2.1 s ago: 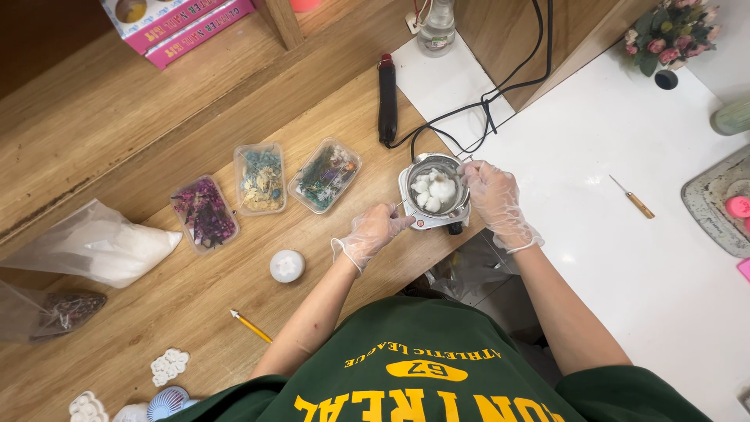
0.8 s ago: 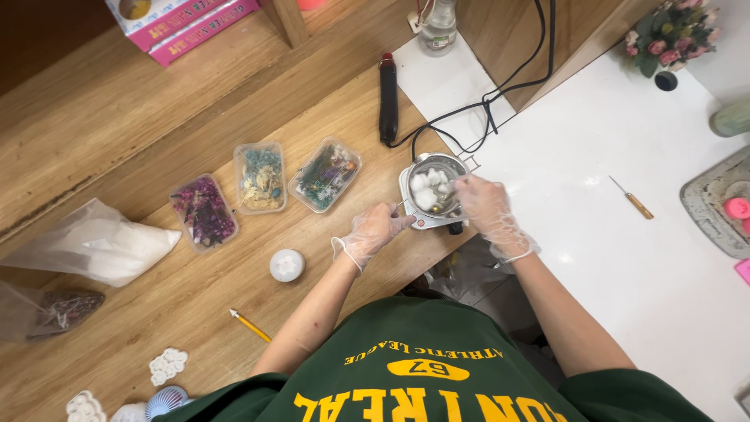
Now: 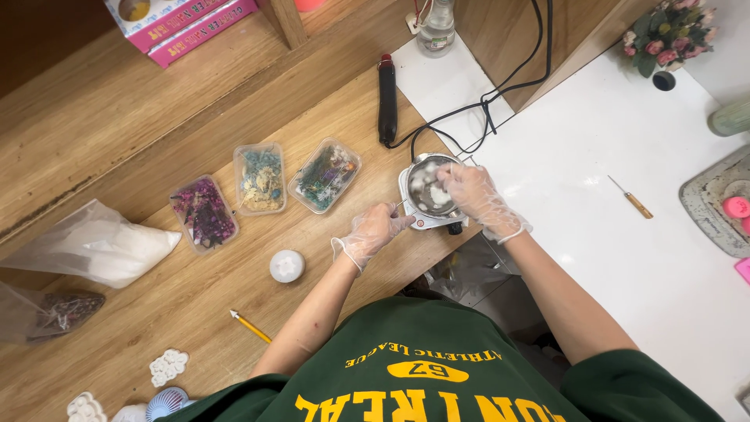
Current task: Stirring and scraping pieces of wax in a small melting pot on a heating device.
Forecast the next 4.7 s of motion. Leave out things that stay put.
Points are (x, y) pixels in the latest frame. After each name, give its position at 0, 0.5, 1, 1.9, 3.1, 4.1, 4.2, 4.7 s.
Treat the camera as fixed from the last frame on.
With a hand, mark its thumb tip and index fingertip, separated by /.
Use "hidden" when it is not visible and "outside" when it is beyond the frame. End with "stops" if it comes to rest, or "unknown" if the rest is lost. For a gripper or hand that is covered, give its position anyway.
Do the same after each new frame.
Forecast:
small metal spoon: (438, 177) (451, 184) (455, 183) (445, 199) (465, 186) (456, 193) (450, 189) (464, 185)
left hand: (414, 222)/(394, 224) (414, 221)/(393, 223) (413, 221)/(393, 225) (402, 226)/(399, 196) stops
right hand: (441, 176)/(435, 177) (456, 180)/(453, 189) (461, 180)/(460, 180) (451, 204)/(444, 202) (480, 183)/(471, 184) (464, 191)/(458, 192) (459, 191)/(452, 191) (484, 174)/(472, 179)

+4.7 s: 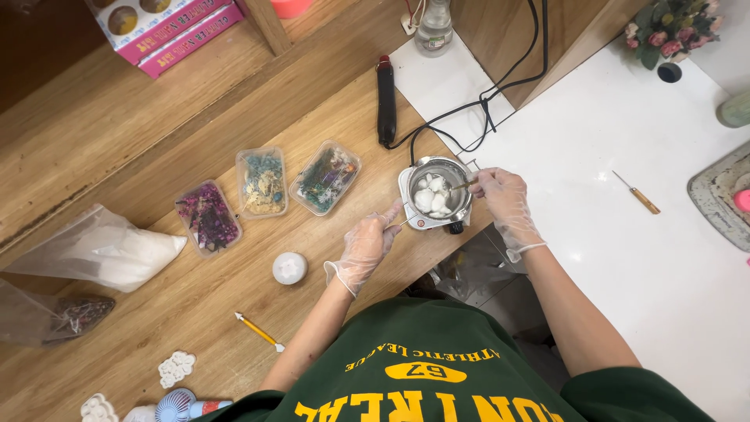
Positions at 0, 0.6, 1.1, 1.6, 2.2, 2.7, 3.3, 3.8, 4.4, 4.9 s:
small metal spoon: (463, 185) (467, 176) (453, 195) (471, 187) (459, 195) (465, 186) (459, 183) (453, 181) (468, 182) (451, 203)
right hand: (483, 173)/(471, 179) (477, 174)/(472, 177) (459, 196)/(454, 199) (486, 178)/(476, 183) (465, 186)/(459, 188) (492, 175)/(479, 181) (465, 185)/(459, 186) (469, 169)/(459, 178) (485, 175)/(475, 179) (465, 198)/(457, 202)

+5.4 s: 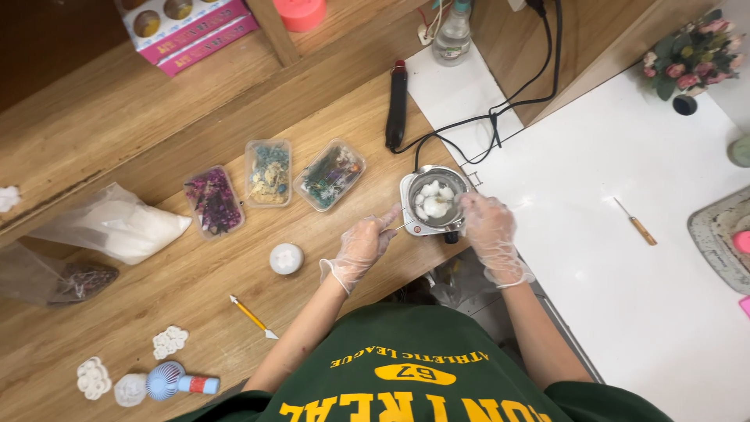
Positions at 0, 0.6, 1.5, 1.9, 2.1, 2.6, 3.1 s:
small metal spoon: (457, 202) (459, 191) (461, 202) (471, 187) (470, 192) (461, 190) (449, 203)
right hand: (465, 200)/(459, 205) (476, 188)/(465, 191) (476, 193)/(468, 200) (488, 185)/(481, 188) (489, 188)/(480, 189) (472, 191)/(466, 191) (457, 201)/(447, 206)

